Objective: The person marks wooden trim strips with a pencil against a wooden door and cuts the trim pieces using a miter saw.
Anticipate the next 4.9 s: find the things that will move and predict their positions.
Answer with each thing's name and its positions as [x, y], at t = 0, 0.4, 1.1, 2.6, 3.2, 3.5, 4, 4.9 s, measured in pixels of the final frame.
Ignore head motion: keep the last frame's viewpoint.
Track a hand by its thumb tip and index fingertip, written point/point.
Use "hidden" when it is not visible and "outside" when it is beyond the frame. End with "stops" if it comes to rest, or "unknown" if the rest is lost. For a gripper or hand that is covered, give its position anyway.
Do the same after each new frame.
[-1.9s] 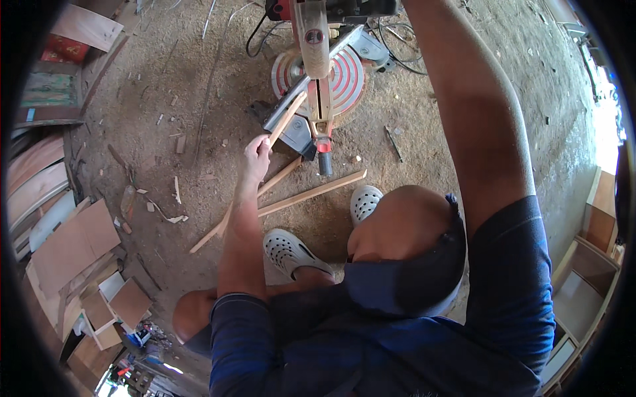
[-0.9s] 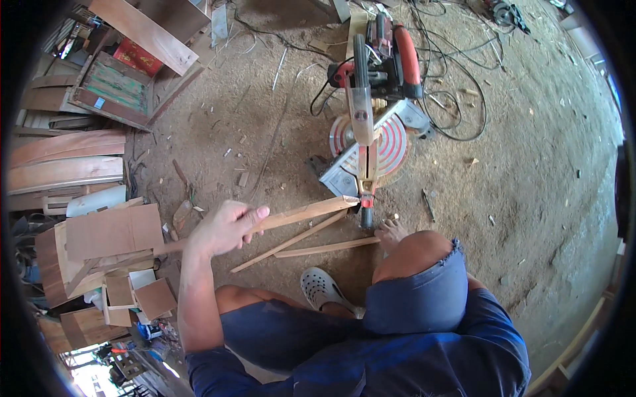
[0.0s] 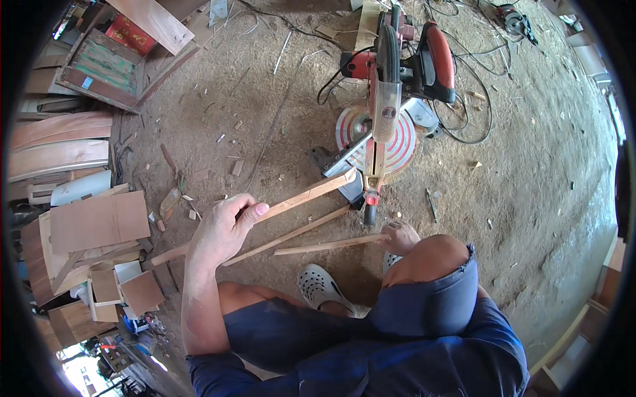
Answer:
wooden trim strip: [256, 215] [272, 215] [290, 201] [320, 189] [328, 185] [324, 187] stops
red and black miter saw: [386, 103] [386, 103] [386, 103] [386, 103] [406, 101] [391, 123] [386, 127] [387, 132]
left hand: [267, 206]/[254, 214] [284, 217]/[278, 212] [307, 202]/[322, 185] [345, 173]/[346, 161] [351, 171]/[351, 158] stops
right hand: [381, 239]/[380, 233] [383, 242]/[382, 236] [397, 199]/[397, 193] [479, 73]/[480, 65] [448, 28]/[449, 33] [460, 100]/[452, 97] [461, 107]/[441, 129] [461, 124]/[439, 144]

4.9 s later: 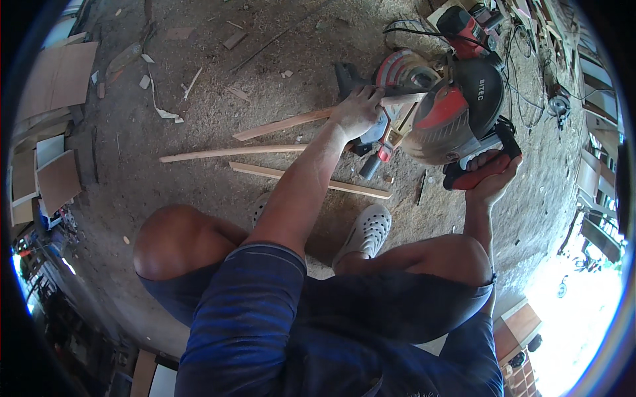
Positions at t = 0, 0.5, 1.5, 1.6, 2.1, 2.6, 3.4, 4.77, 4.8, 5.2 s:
red and black miter saw: [447, 105] [446, 107] [444, 108] [446, 109] [443, 108] [441, 110] [436, 110] [462, 92] [461, 92] [474, 89]
left hand: [374, 113]/[379, 101] [380, 111]/[377, 105] [378, 112]/[376, 105] [380, 112]/[377, 104] [380, 110]/[377, 103] [380, 107]/[378, 103] [376, 113]/[377, 108] [361, 111]/[376, 101] [357, 112]/[374, 101] [363, 110]/[366, 102]
right hand: [522, 159]/[491, 155] [522, 161]/[491, 156] [518, 163]/[488, 157] [520, 164]/[490, 157] [518, 164]/[488, 157] [513, 168]/[483, 162] [495, 175]/[466, 162] [551, 82]/[544, 81] [550, 79]/[542, 79] [566, 98]/[563, 92]

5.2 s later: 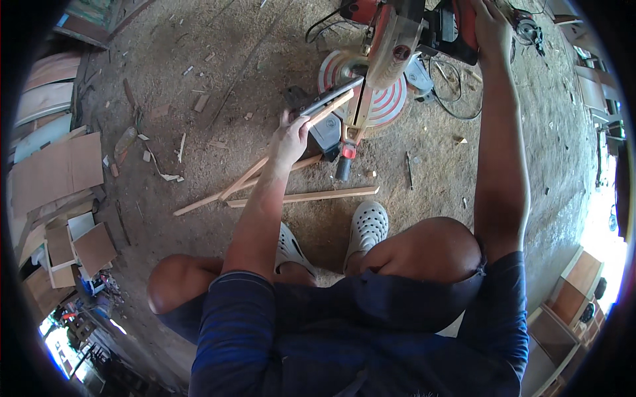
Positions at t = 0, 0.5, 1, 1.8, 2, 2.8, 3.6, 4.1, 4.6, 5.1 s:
wooden trim strip: [283, 142] [275, 141] [281, 141] [302, 178] stops
wooden trim strip: [303, 197] [294, 201] [315, 190] [333, 118] [332, 116] [315, 124] [320, 122] [347, 157] [321, 172] [279, 135]
left hand: [308, 124]/[309, 115] [293, 127]/[292, 125] [297, 127]/[288, 127] [281, 87]/[287, 72] [276, 84]/[282, 69] [181, 90]/[186, 87] [196, 106]/[209, 94] [278, 138]/[269, 137] [327, 169]/[314, 169] [283, 137]/[268, 150]
right hand: outside [340, 199]/[337, 192] [373, 187]/[377, 183] [395, 176]/[395, 174] [392, 177]/[395, 174] [412, 167]/[418, 151] [414, 156]/[424, 148] [428, 161]/[430, 157] [400, 155]/[402, 150] [389, 131]/[392, 121]

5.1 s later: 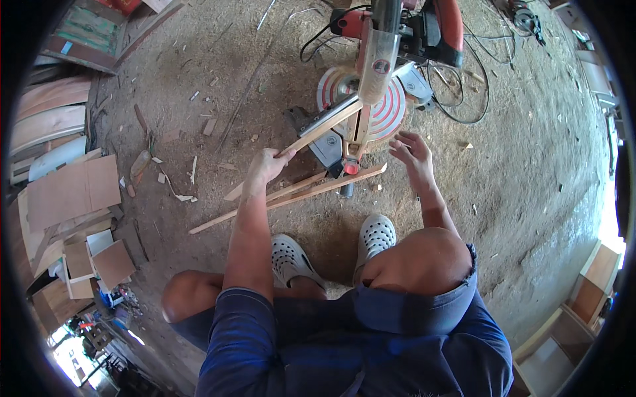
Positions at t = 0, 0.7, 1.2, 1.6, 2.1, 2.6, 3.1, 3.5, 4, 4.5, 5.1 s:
red and black miter saw: [380, 66] [386, 56] [386, 62] [377, 76] [366, 94] [366, 98] [364, 101] stops
left hand: [295, 152]/[282, 165] [309, 137]/[297, 145] [311, 135]/[303, 143] [315, 135]/[306, 142] [314, 134]/[308, 137] stops
right hand: [398, 142]/[401, 131] outside [437, 13]/[440, 19] [450, 42]/[449, 50] [468, 83]/[439, 95] [468, 90]/[439, 101] [468, 96]/[439, 107] [470, 96]/[439, 110] [468, 102]/[439, 112] [467, 104]/[437, 114] [465, 106]/[436, 116]

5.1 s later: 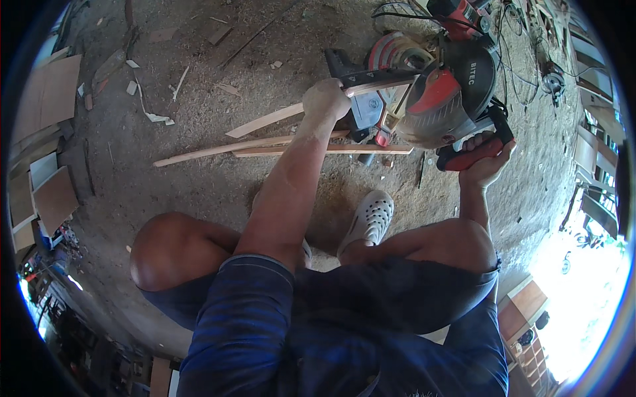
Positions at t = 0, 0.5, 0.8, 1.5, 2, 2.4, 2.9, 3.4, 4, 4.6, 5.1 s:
wooden trim strip: [322, 100] [320, 101] [321, 100] [323, 100] [324, 100] [324, 99] [325, 100] [322, 100] [320, 100] [326, 98] [306, 102]
red and black miter saw: [437, 91] [431, 93] [429, 94] [436, 91] [444, 87] [443, 86] [443, 89] [437, 91] [431, 92] [450, 91] [476, 70]
left hand: [347, 89]/[341, 89] [345, 91]/[340, 89] [348, 91]/[341, 89] [347, 91]/[341, 89] [349, 89]/[340, 89] [350, 90]/[338, 88] [350, 90]/[343, 90] [347, 91]/[339, 89] [344, 94]/[338, 90] [356, 90]/[345, 88] [331, 94]/[318, 108]
right hand: [515, 144]/[487, 136] [507, 147]/[478, 138] [500, 152]/[470, 141] [511, 144]/[481, 137] [527, 134]/[498, 131] [525, 135]/[495, 132] [522, 138]/[493, 135] [516, 143]/[487, 137] [505, 150]/[475, 140] [520, 143]/[494, 129] [542, 75]/[530, 74]

